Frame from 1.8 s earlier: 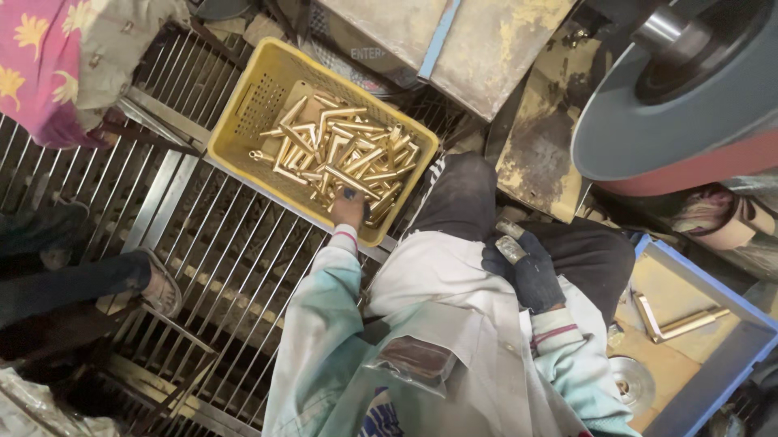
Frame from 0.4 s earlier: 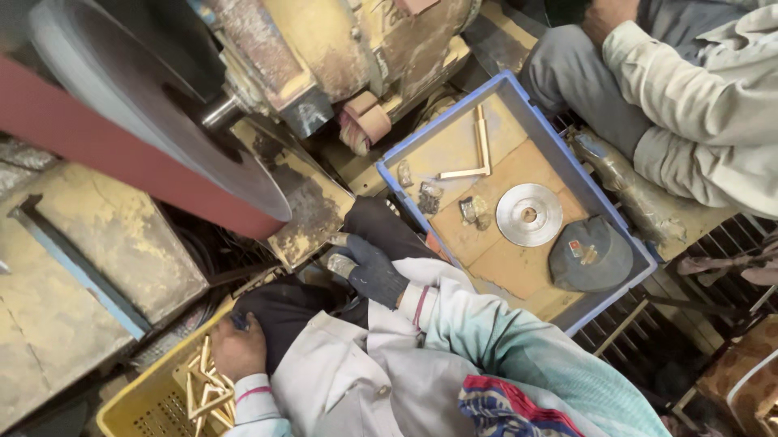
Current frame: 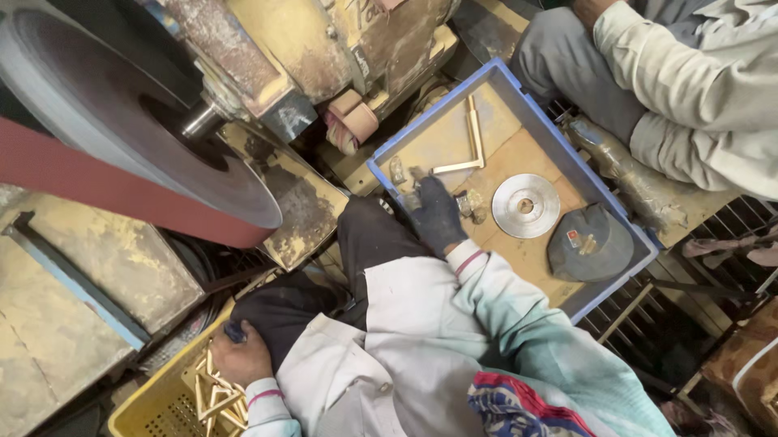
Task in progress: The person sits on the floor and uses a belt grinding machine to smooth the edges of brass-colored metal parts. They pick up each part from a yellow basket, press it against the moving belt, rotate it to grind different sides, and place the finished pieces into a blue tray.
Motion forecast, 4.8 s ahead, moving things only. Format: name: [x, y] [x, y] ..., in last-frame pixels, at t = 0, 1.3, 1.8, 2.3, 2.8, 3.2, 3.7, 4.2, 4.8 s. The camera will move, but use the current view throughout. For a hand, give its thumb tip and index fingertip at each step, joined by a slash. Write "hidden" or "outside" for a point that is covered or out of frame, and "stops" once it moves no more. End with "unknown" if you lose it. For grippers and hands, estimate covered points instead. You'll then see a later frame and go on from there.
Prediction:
L-shaped brass spout: [477, 154] hidden hidden [453, 212] [444, 194] [358, 290] [349, 301] [335, 305] [328, 282]
left hand: [245, 317]/[225, 321] [241, 308]/[220, 310] [241, 308]/[220, 310] [250, 316]/[222, 318] [280, 324]/[263, 319] [319, 312]/[321, 289] [319, 317]/[319, 309] [301, 327]/[305, 316] [294, 299]/[300, 291]

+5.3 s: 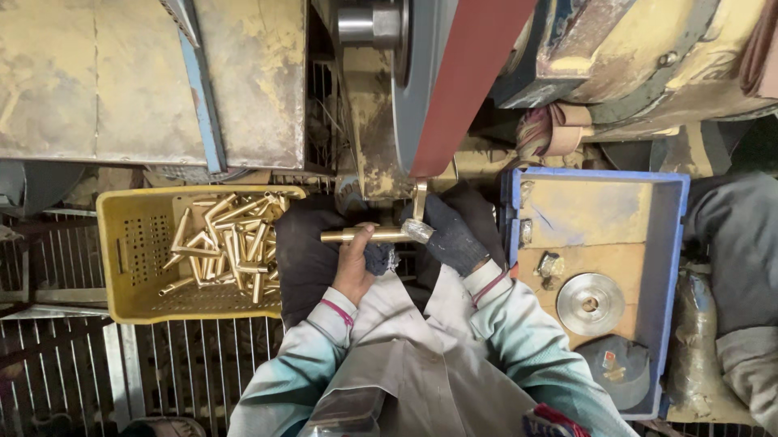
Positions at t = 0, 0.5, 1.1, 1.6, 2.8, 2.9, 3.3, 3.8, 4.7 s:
L-shaped brass spout: [395, 233] [394, 247] [393, 233] [396, 237] [395, 245] [394, 243] [391, 222] [396, 256] [395, 268]
left hand: [370, 226]/[377, 224] [369, 241]/[377, 242] [370, 223]/[377, 226] [374, 227]/[383, 225] [370, 239]/[377, 240] [369, 235]/[376, 237] [369, 214]/[379, 214] [372, 249]/[379, 238] [373, 260]/[380, 251]
right hand: [405, 224]/[410, 214] [405, 234]/[408, 221] [409, 215]/[402, 210] [408, 210]/[402, 203] [406, 222]/[401, 210] [407, 217]/[401, 210] [410, 205]/[404, 206] [416, 271]/[416, 233] [415, 282]/[415, 251]

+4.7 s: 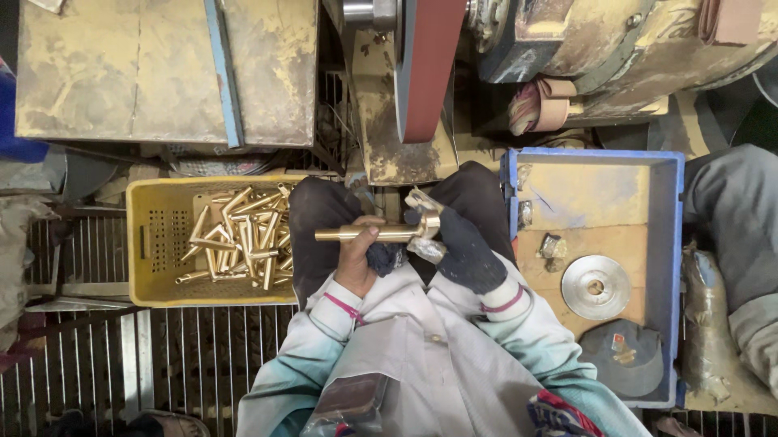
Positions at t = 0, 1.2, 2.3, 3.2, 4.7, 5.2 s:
L-shaped brass spout: [396, 232] [397, 206] [399, 238] [404, 229] [394, 184] [393, 180]
left hand: [376, 228]/[383, 222] [380, 197]/[389, 202] [374, 236]/[382, 222] [383, 232]/[387, 226] [378, 176]/[382, 180] [377, 170]/[385, 174]
right hand: [414, 240]/[413, 208] [420, 190]/[412, 176] [422, 254]/[419, 219] [428, 209]/[423, 194] [420, 174]/[409, 178] [406, 185]/[406, 181]

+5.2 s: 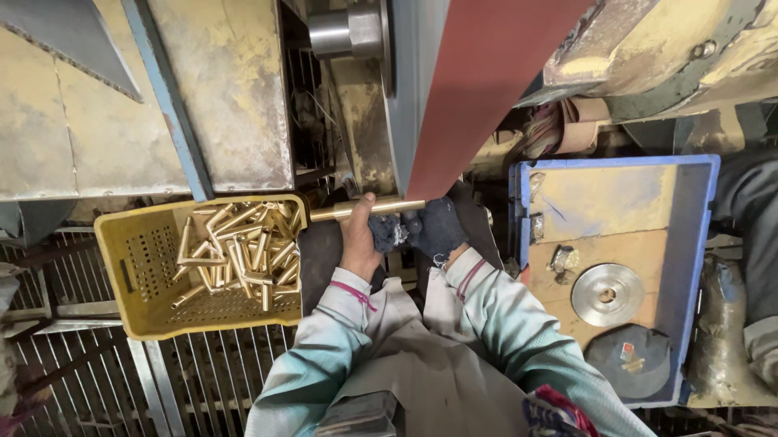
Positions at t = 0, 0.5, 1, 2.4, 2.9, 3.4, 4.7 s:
L-shaped brass spout: [389, 205] [384, 191] [398, 283] [452, 284] [463, 281] [434, 280] [425, 232]
left hand: [370, 196]/[380, 197] [367, 172]/[369, 166] [386, 296]/[382, 285] [349, 296]/[320, 273] [337, 284]/[308, 265] [352, 299]/[355, 263] [403, 278]/[384, 241]
right hand: [404, 210]/[404, 206] [422, 167]/[408, 185] [433, 258]/[409, 253] [462, 282]/[440, 274] [466, 290]/[453, 275] [439, 310]/[432, 280] [426, 240]/[419, 211]

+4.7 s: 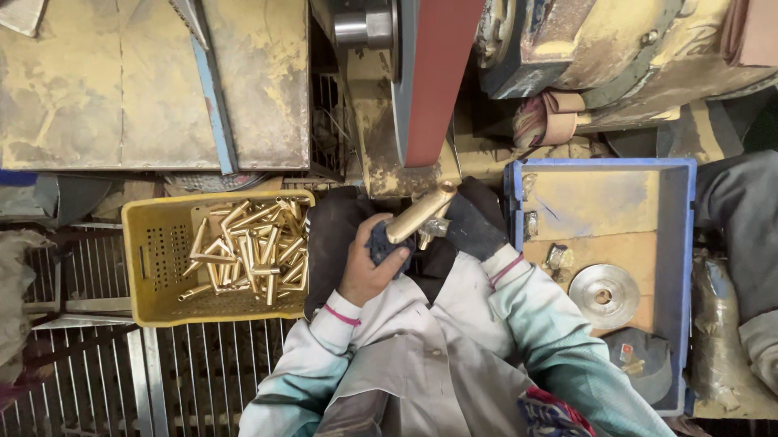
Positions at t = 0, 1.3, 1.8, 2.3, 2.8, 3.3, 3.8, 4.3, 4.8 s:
L-shaped brass spout: [425, 212] [426, 196] [430, 197] [436, 201] [433, 253] [423, 233] [426, 184] [429, 191] [427, 179]
left hand: [404, 251]/[388, 217] [360, 188]/[365, 186] [368, 158]/[374, 158] [373, 171]/[385, 171] [346, 247]/[320, 223] [376, 253]/[366, 222] [375, 195]/[373, 180] [376, 184]/[378, 183] [379, 173]/[375, 162]
right hand: [426, 223]/[421, 197] [418, 213]/[421, 189] [409, 210]/[424, 191] [422, 225]/[432, 196] [439, 262]/[448, 222] [432, 249]/[436, 214] [427, 207]/[428, 180] [420, 203]/[421, 193] [419, 199]/[420, 184]

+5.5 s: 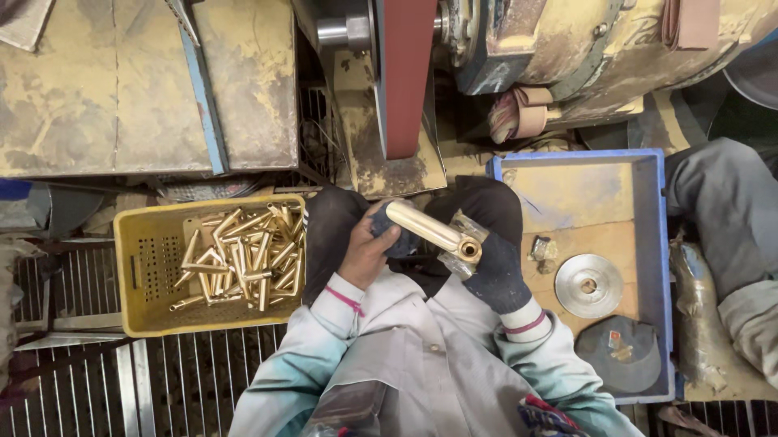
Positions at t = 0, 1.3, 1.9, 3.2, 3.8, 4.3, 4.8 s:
L-shaped brass spout: [438, 232] [422, 189] [446, 189] [447, 187] [437, 185] [421, 184] [437, 185]
left hand: [399, 227]/[401, 202] [380, 178]/[385, 180] [400, 176]/[404, 175] [404, 170]/[406, 170] [396, 168]/[399, 169] [381, 168]/[383, 171] [398, 170]/[402, 171]
right hand: [442, 256]/[456, 220] [417, 202]/[430, 184] [426, 197]/[438, 182] [422, 193]/[432, 186] [416, 191]/[426, 185] [414, 196]/[424, 194] [416, 190]/[423, 186]

